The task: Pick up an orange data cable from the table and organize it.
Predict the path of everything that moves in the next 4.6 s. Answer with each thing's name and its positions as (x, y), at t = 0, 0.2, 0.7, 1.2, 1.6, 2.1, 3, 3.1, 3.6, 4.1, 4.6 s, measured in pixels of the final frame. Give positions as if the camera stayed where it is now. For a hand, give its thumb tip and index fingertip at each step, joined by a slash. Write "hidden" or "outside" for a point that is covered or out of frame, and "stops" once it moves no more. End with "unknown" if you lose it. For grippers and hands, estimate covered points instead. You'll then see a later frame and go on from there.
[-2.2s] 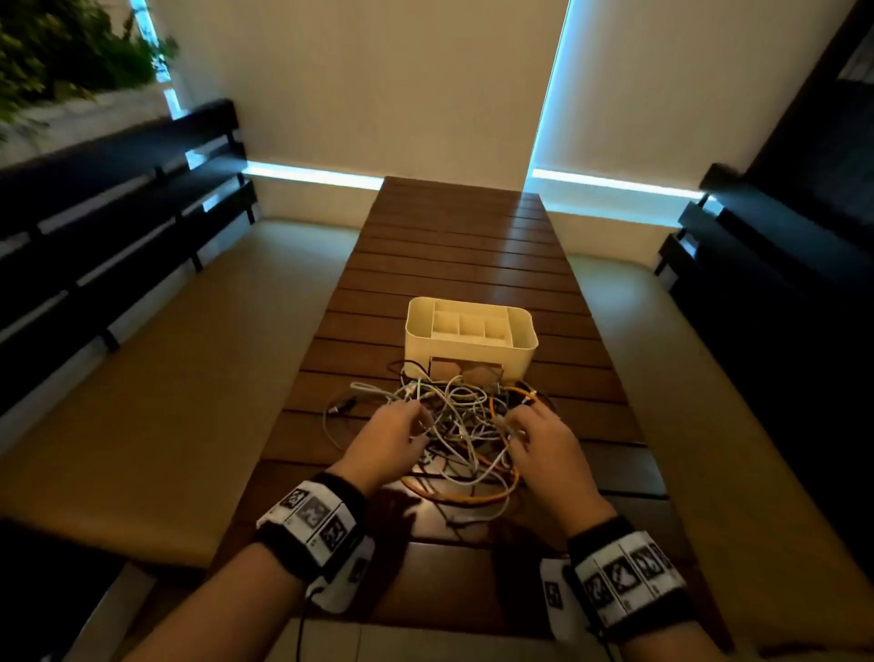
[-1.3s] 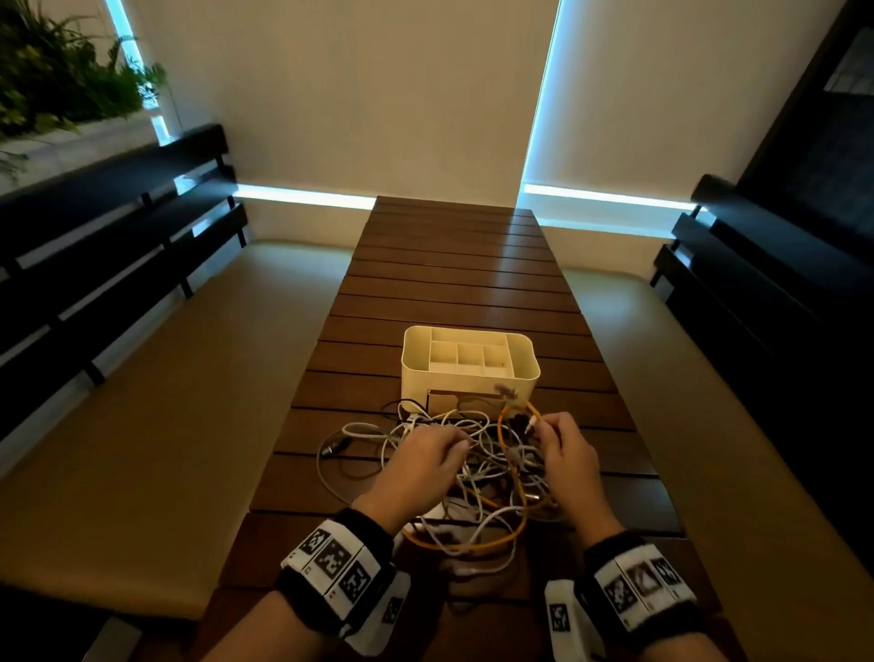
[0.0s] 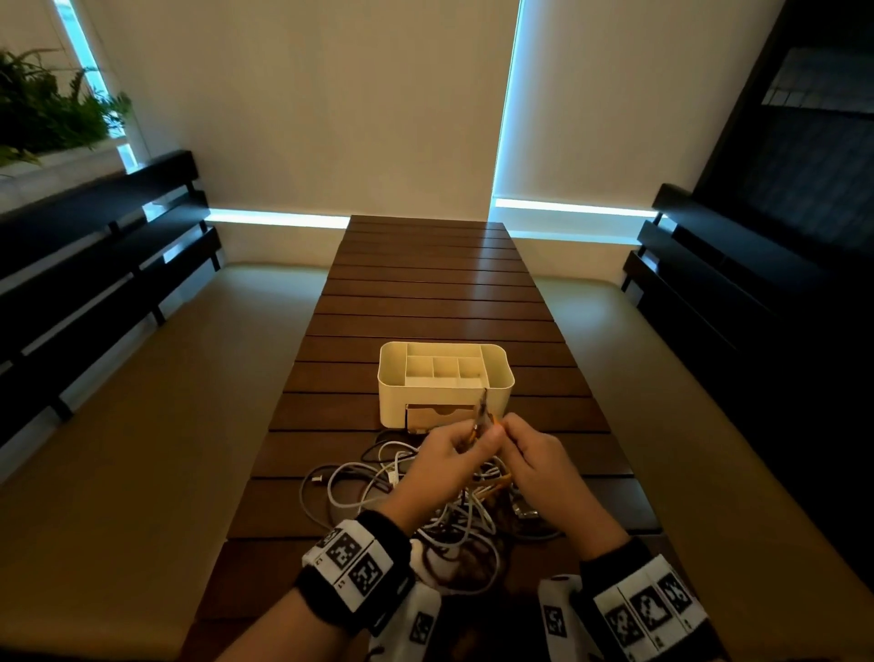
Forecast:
orange data cable: (492, 471) (481, 438) (459, 471) (496, 450) (487, 401) (481, 439) (491, 458) (497, 440) (529, 506) (516, 494) (536, 521)
tangle of white and black cables: (437, 508) (437, 508) (454, 501) (466, 510) (466, 490) (476, 466) (474, 467) (467, 457) (466, 469) (454, 472) (458, 480)
left hand: (507, 430)/(510, 440) (492, 410)/(508, 416) (463, 374)/(468, 381) (496, 421)/(488, 455) (462, 357)/(475, 395) (503, 447)/(486, 418) (460, 406)/(436, 405) (425, 385)/(406, 391) (464, 440)/(445, 404) (471, 413)/(465, 415) (481, 453)/(470, 392)
right hand: (489, 430)/(488, 448) (484, 440)/(471, 445) (483, 472)/(475, 476) (476, 459)/(478, 455) (471, 455)/(467, 446) (509, 402)/(499, 414) (544, 416)/(528, 438) (578, 414)/(558, 434) (555, 390)/(550, 391) (455, 435)/(451, 413) (466, 416)/(455, 417)

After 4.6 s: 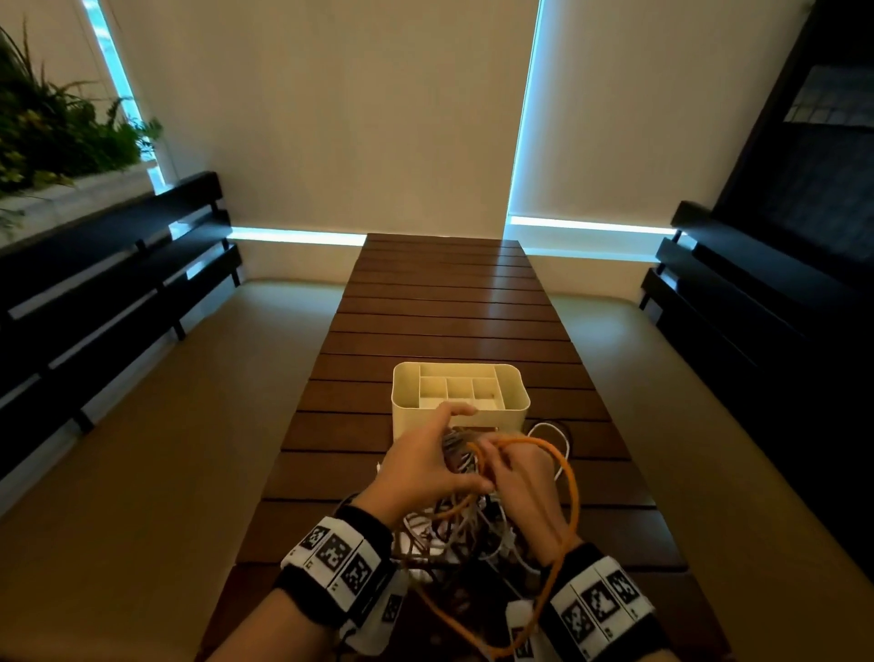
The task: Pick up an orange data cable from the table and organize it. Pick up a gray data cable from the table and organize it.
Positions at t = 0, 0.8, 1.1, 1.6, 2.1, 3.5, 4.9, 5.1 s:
orange data cable: (553, 560) (445, 646) (401, 651) (384, 649) (385, 644) (475, 629) (453, 619) (463, 627)
gray data cable: hidden (420, 572) (420, 572) (420, 572) (420, 572) (420, 448) (466, 459) (473, 455)
tangle of white and black cables: (471, 512) (469, 509) (460, 512) (473, 492) (457, 505) (467, 519) stops
left hand: (495, 484)/(485, 419) (393, 399)/(407, 437) (384, 424)/(362, 461) (360, 438)/(363, 450) (354, 466)/(356, 482) (421, 420)/(450, 431) (485, 481)/(486, 480) (492, 488)/(493, 475)
right hand: (480, 443)/(469, 444) (573, 482)/(555, 476) (442, 487)/(434, 459) (480, 497)/(477, 470) (451, 462)/(456, 459) (441, 460)/(435, 453) (479, 458)/(475, 451) (484, 460)/(499, 432)

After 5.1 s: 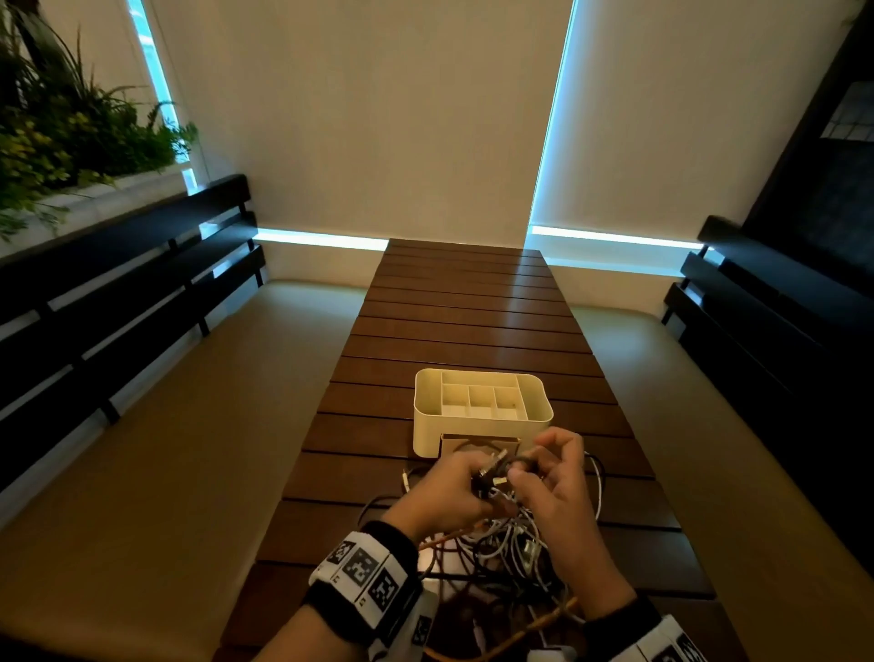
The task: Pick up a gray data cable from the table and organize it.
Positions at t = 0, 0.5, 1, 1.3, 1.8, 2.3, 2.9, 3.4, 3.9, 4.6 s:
orange data cable: (485, 642) (502, 640) (503, 652) (487, 659) (481, 660) (486, 649) (473, 631) (481, 636) (490, 634) (479, 634)
gray data cable: (508, 467) (499, 425) (510, 429) (516, 478) (524, 455) (510, 445) (538, 440) (511, 454) (466, 464) (456, 476)
tangle of white and black cables: (505, 539) (505, 539) (507, 541) (515, 538) (517, 517) (510, 523) (512, 503) (513, 530) stops
left hand: (516, 501)/(519, 488) (501, 445)/(509, 456) (526, 453)/(524, 447) (512, 499)/(516, 464) (509, 460)/(494, 449) (509, 463)/(495, 437) (485, 455)/(487, 440) (535, 492)/(519, 444) (508, 463)/(501, 449) (524, 517)/(494, 464)
right hand: (510, 472)/(527, 444) (500, 483)/(500, 458) (516, 501)/(515, 501) (533, 472)/(533, 477) (557, 448)/(555, 449) (530, 447)/(529, 440) (593, 414)/(567, 415) (502, 422)/(496, 416) (500, 488)/(487, 463) (510, 503)/(499, 489)

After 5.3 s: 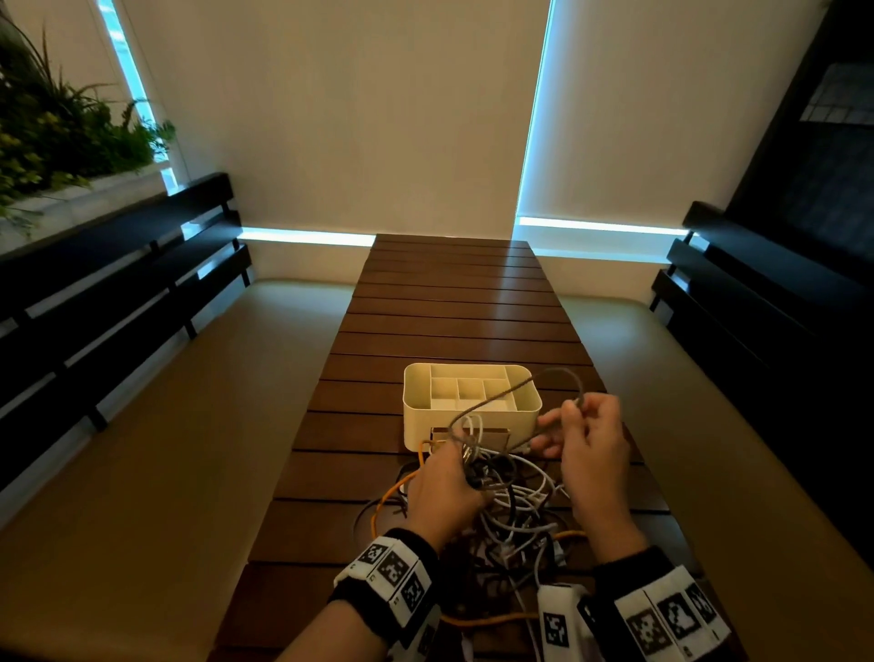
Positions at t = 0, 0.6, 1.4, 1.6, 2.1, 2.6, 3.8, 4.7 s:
orange data cable: (468, 622) (463, 622) (488, 617) (491, 618) (488, 621) (497, 622) (471, 616) (459, 621)
gray data cable: (519, 389) (580, 420) (538, 394) (547, 390) (467, 392) (469, 384) (521, 420) (493, 423)
tangle of white and black cables: (505, 502) (490, 503) (511, 527) (511, 527) (497, 517) (502, 520) (494, 531) (494, 531)
left hand: (500, 481)/(481, 432) (460, 476)/(443, 420) (557, 485)/(550, 465) (537, 456)/(537, 465) (495, 388)/(502, 398) (505, 379)/(513, 386) (478, 480)/(476, 427) (440, 409)/(439, 389)
right hand: (569, 397)/(566, 402) (684, 335)/(686, 339) (538, 372)/(521, 324) (556, 371)/(534, 333) (523, 460)/(524, 421) (479, 478)/(489, 473) (567, 411)/(555, 425) (516, 455)/(515, 447)

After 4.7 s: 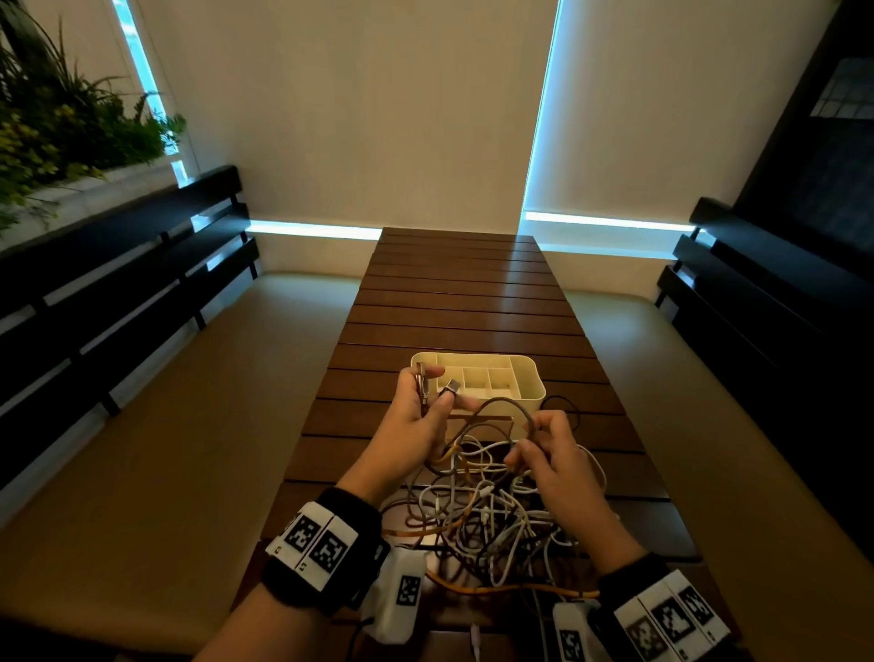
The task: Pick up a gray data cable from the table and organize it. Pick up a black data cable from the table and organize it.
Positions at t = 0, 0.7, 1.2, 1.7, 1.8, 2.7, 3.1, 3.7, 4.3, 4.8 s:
orange data cable: (464, 590) (465, 592) (431, 574) (415, 560) (394, 555) (432, 500) (471, 545) (427, 546) (438, 572) (439, 571)
gray data cable: (498, 405) (458, 442) (407, 488) (409, 465) (407, 451) (548, 469) (486, 378) (440, 382) (546, 376) (478, 392)
tangle of white and black cables: (492, 512) (503, 514) (509, 518) (561, 505) (562, 506) (582, 510) (561, 520) (564, 518) (609, 526) (609, 526)
left hand: (447, 392)/(446, 372) (471, 395)/(452, 405) (402, 354)/(416, 379) (326, 347)/(345, 364) (268, 328)/(291, 341) (544, 472)/(528, 475) (432, 313)/(436, 304) (387, 318)/(394, 313) (470, 413)/(472, 383) (448, 410)/(446, 422)
right hand: (520, 437)/(520, 428) (508, 466)/(486, 458) (519, 508)/(493, 470) (582, 470)/(573, 465) (588, 477)/(577, 474) (556, 471)/(543, 463) (569, 488)/(556, 479) (523, 456)/(522, 437) (552, 307)/(532, 300) (482, 392)/(463, 371)

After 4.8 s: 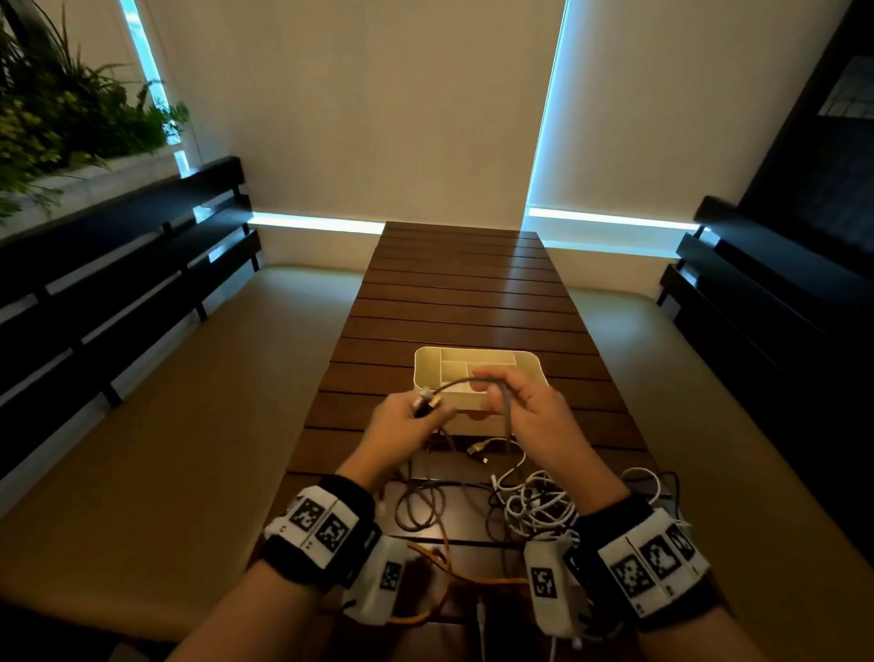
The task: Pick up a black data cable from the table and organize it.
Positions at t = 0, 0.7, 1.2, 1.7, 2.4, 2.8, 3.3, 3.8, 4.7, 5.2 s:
orange data cable: (444, 564) (424, 555) (442, 568) (457, 552) (426, 542) (464, 540) (450, 518) (454, 505) (472, 488) (457, 465)
gray data cable: (485, 386) (429, 485) (442, 496) (402, 495) (449, 484) (472, 509) (469, 473) (459, 482) (466, 467) (450, 481)
pale pink data cable: (482, 621) (497, 603) (484, 465) (497, 445) (472, 500) (522, 494) (459, 384) (471, 462) (497, 435) (471, 413)
tangle of white and black cables: (560, 512) (560, 512) (560, 512) (560, 512) (560, 512) (560, 512) (560, 512) (560, 512) (620, 488) (576, 505)
left hand: (454, 404)/(452, 416) (383, 399)/(377, 386) (474, 420)/(481, 416) (484, 411)/(505, 430) (379, 314)/(383, 349) (519, 467)/(499, 490) (376, 274)/(399, 302) (416, 352)/(407, 326) (471, 366)/(470, 393) (415, 320)/(415, 342)
right hand: (489, 386)/(470, 365) (482, 596)/(489, 580) (474, 457)/(461, 436) (482, 446)/(506, 441) (521, 525)/(522, 541) (507, 470)/(502, 486) (509, 485)/(506, 498) (525, 468)/(512, 484) (524, 471)/(516, 473) (526, 501)/(519, 476)

